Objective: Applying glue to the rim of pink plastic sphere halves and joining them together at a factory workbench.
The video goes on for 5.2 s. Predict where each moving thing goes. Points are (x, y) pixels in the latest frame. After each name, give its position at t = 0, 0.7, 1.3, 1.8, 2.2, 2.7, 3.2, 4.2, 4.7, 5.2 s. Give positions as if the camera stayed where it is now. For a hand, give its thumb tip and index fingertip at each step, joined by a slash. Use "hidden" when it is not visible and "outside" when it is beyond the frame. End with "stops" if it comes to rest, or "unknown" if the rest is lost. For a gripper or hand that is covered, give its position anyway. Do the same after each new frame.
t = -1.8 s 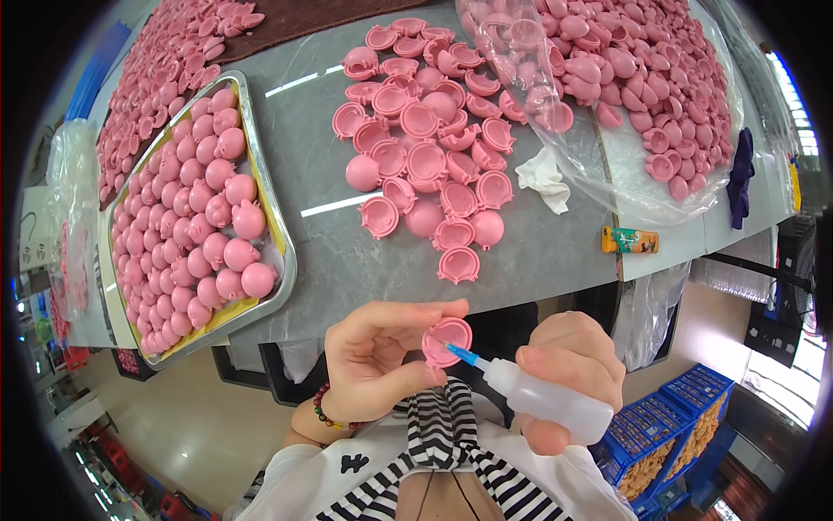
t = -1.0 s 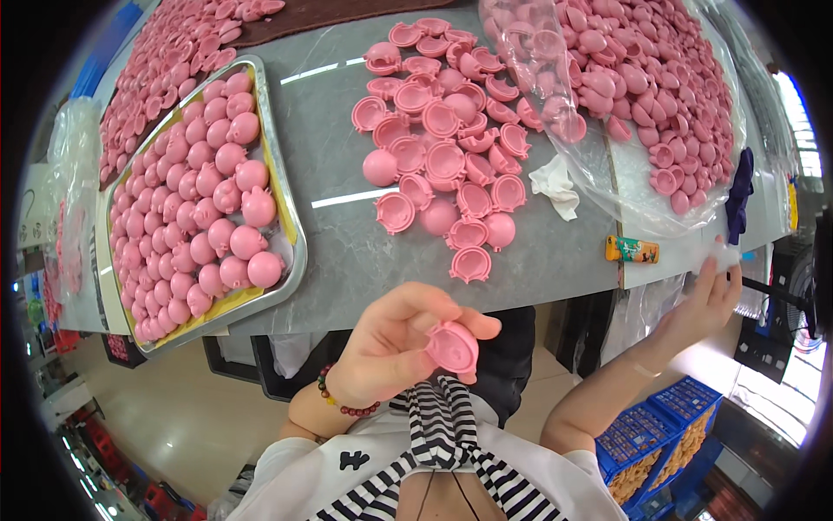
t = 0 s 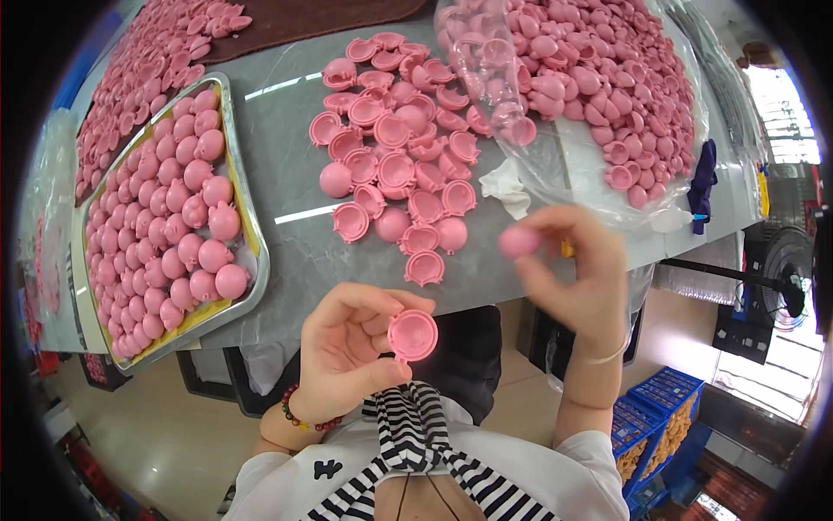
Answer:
glue bottle with blue nozzle: (669, 219) (669, 219) (669, 219) (669, 219) (669, 219) (676, 230) (649, 279) (538, 341) (535, 408) (535, 398)
pink rimmed sphere half: (413, 335) (432, 329) (436, 335) (435, 348) (354, 335) (384, 358) (149, 253) stops
small pink dome half: (519, 242) (458, 335) (439, 329) (439, 351) (340, 326) (363, 355) hidden hidden hidden hidden
pink rimmed sphere half: (350, 221) (350, 221) (350, 221) (350, 221) (350, 221) (350, 221) (350, 221) (428, 350) stops
left hand: (411, 377)/(394, 308) (429, 358)/(425, 307) (441, 359)/(438, 310) (449, 373)/(446, 322) (279, 365)/(364, 320) (382, 404)/(389, 339) (317, 255)/(317, 222) (424, 394)/(426, 326) (425, 387)/(406, 318) (419, 384)/(414, 318)
right hand: (530, 251)/(527, 228) (455, 347)/(462, 312) (457, 333)/(466, 303) (448, 360)/(457, 352) (667, 273)/(677, 262) (675, 230)/(678, 229) (674, 291)/(668, 248) (548, 362)/(549, 278) (496, 473)/(511, 374) (530, 474)/(515, 355)

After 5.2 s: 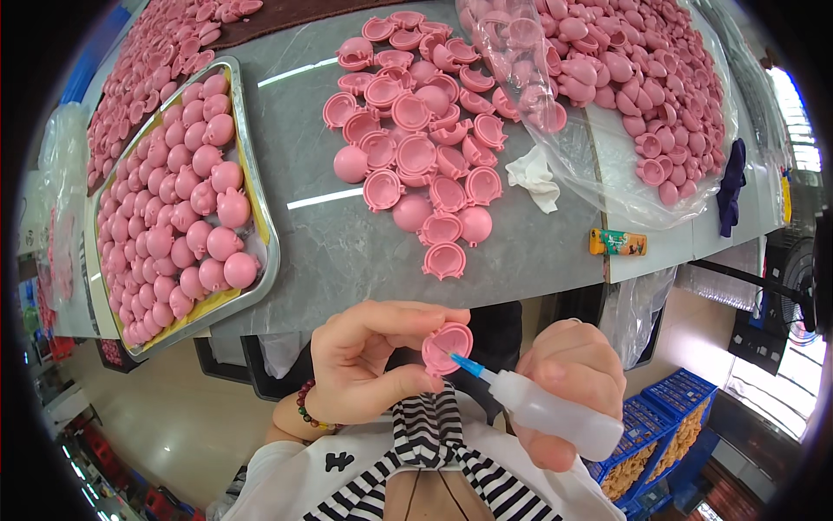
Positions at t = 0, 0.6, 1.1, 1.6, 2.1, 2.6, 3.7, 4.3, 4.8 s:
glue bottle with blue nozzle: (557, 414) (641, 366) (706, 228) (705, 228) (705, 228) (705, 228) (705, 228) (721, 265) (625, 296)
pink rimmed sphere half: (446, 348) (442, 346) (413, 356) (445, 347) (443, 341) (465, 344) (400, 357) (278, 376) (159, 205)
small pink dome half: (649, 172) (649, 172) (649, 172) (658, 176) (518, 264) (483, 342) (400, 343) (287, 369) hidden
left hand: (434, 386)/(433, 317) (438, 372)/(435, 328) (371, 386)/(414, 310) (448, 391)/(436, 320) (437, 379)/(442, 314) (467, 364)/(466, 318) (331, 386)/(432, 330) (295, 446)/(297, 340) (448, 301)/(447, 279)
right hand: (542, 492)/(539, 365) (641, 421)/(670, 328) (707, 232)/(731, 237) (656, 187)/(661, 166) (532, 284)/(533, 246) (475, 350)/(488, 317) (671, 294)/(702, 287) (726, 257)/(723, 247) (636, 313)/(639, 256)

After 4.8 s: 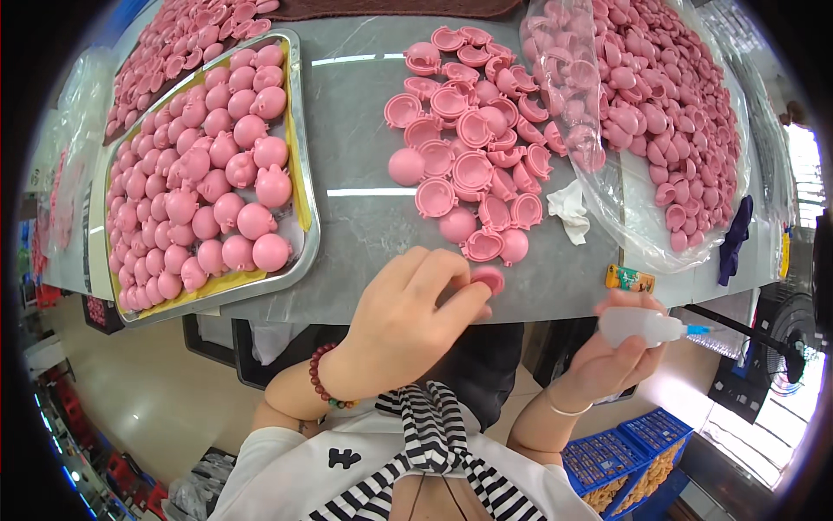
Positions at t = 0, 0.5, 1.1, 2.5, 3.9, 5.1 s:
glue bottle with blue nozzle: (638, 327) (528, 307) (569, 351) (592, 397) (705, 276) (705, 276)
pink rimmed sphere half: (487, 280) (475, 293) (477, 357) (484, 341) (478, 354) (486, 338)
small pink dome half: (659, 173) (659, 173) (659, 173) (659, 173) (671, 195) (506, 335)
left hand: (475, 312)/(482, 291) (479, 315)/(466, 296) (465, 407)/(486, 325) (467, 382)/(476, 311) (460, 388)/(468, 325) (478, 357)/(488, 314)
right hand: (646, 343)/(650, 294) (512, 319)/(521, 283) (589, 377)/(578, 300) (580, 469)/(574, 353) (662, 201)/(674, 182) (495, 347)/(514, 317)

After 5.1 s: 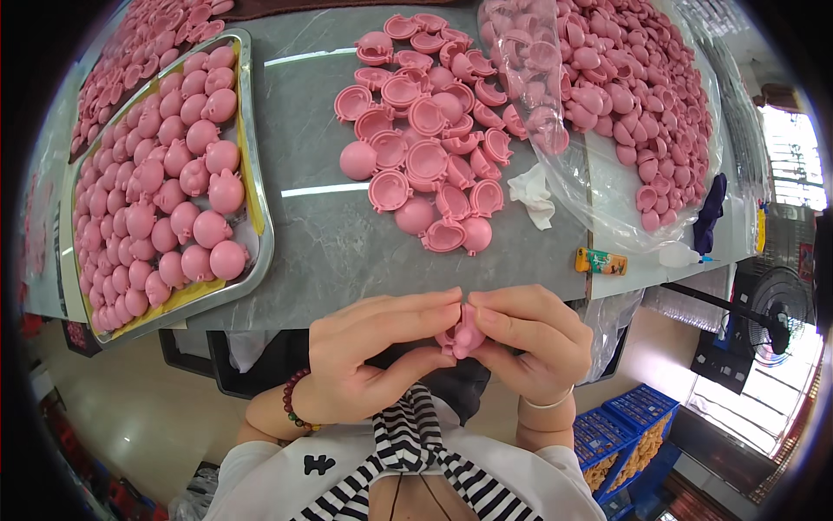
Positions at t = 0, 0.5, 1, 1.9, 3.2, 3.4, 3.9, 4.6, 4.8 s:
glue bottle with blue nozzle: (678, 257) (678, 257) (678, 257) (680, 293) (593, 381) (568, 430) (555, 426) (544, 412) (620, 383)
pink rimmed sphere half: (449, 335) (453, 343) (450, 358) (239, 269) (166, 249) stops
small pink dome half: (469, 332) (463, 343) (452, 361) (240, 262) hidden hidden hidden hidden hidden
pink rimmed sphere half: (442, 236) (442, 236) (442, 236) (442, 236) (457, 346) (447, 344) (444, 336) (432, 339) (428, 336)
left hand: (445, 354)/(450, 309) (467, 389)/(473, 308) (453, 409)/(471, 338) (242, 282)/(226, 237) (441, 383)/(449, 299) (436, 391)/(435, 304) (435, 389)/(429, 302) (423, 365)/(434, 311) (413, 367)/(426, 311)
right hand: (461, 343)/(477, 311) (457, 352)/(476, 345) (459, 374)/(466, 370) (685, 290)/(687, 278) (586, 430)/(600, 350) (553, 497)/(564, 391) (534, 498)/(537, 379) (530, 488)/(535, 363) (628, 423)/(649, 343)

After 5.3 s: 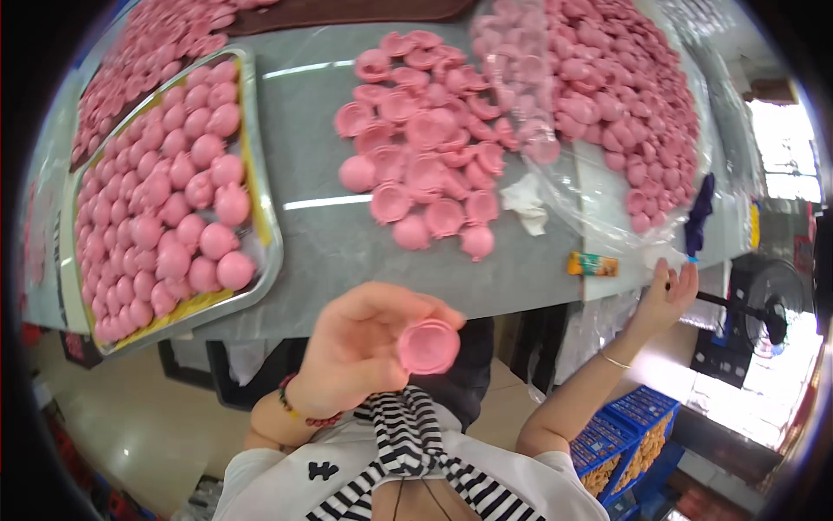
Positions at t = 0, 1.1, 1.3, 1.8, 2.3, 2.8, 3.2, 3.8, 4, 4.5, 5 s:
pink rimmed sphere half: (428, 346) (443, 334) (441, 334) (451, 331) (462, 342) (468, 344) (468, 349) (467, 355) (468, 357) (445, 341) (440, 361)
small pink dome half: (636, 202) (520, 267) (522, 260) (511, 328) (477, 342) (486, 341) (482, 347) (476, 355) (478, 358) (443, 331) (437, 355)
left hand: (403, 381)/(421, 304) (430, 369)/(433, 303) (429, 370)/(432, 304) (441, 363)/(447, 309) (455, 356)/(462, 317) (457, 364)/(471, 320) (472, 379)/(483, 323) (472, 377)/(477, 333) (474, 381)/(479, 338) (392, 345)/(480, 325) (416, 395)/(472, 347)
right hand: (665, 262)/(689, 266) (529, 279)/(529, 252) (527, 285)/(536, 256) (501, 334)/(519, 294) (472, 351)/(487, 316) (476, 351)/(492, 320) (463, 350)/(492, 328) (464, 360)/(491, 348) (466, 362)/(489, 354) (596, 332)/(620, 315) (659, 253)/(678, 253)

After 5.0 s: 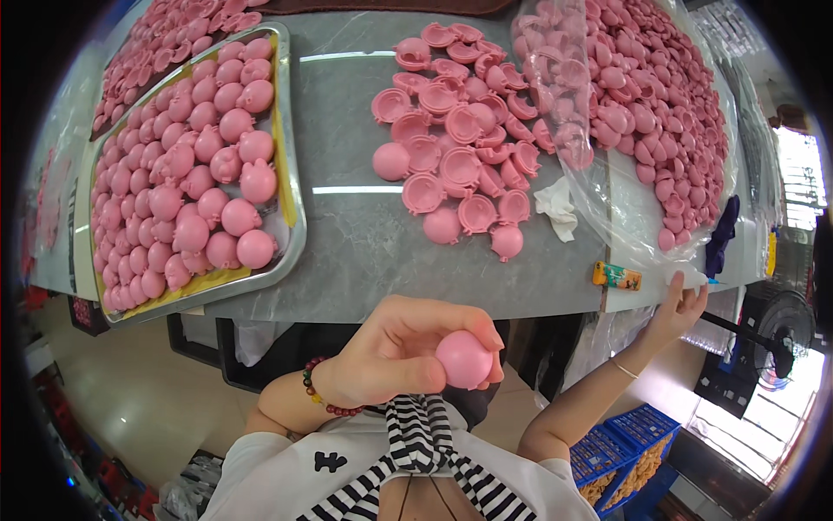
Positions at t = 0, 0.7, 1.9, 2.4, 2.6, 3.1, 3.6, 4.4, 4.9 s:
glue bottle with blue nozzle: (685, 276) (649, 316) (623, 372) (583, 403) (597, 400) (601, 381) (659, 347) (704, 279) (704, 279)
pink rimmed sphere half: (463, 359) (169, 151) stops
pink rimmed sphere half: (422, 193) (430, 189) (480, 332) (472, 327) (475, 328) (475, 330) (453, 334) (476, 350) (459, 336)
small pink dome half: hidden hidden hidden hidden hidden hidden hidden (674, 201) (541, 284)
left hand: (436, 392)/(496, 349) (409, 229)/(425, 196) (466, 365)/(469, 286) (452, 361)/(468, 294) (455, 361)/(471, 294) (458, 367)/(476, 306) (438, 354)/(462, 299) (468, 369)/(469, 307) (445, 349)/(456, 290)
right hand: (682, 275)/(700, 277) (651, 319)/(658, 288) (598, 427)/(619, 342) (553, 486)/(556, 369) (565, 482)/(563, 366) (578, 474)/(569, 349) (665, 370)/(684, 333) (674, 208)/(691, 193) (554, 295)/(551, 277)

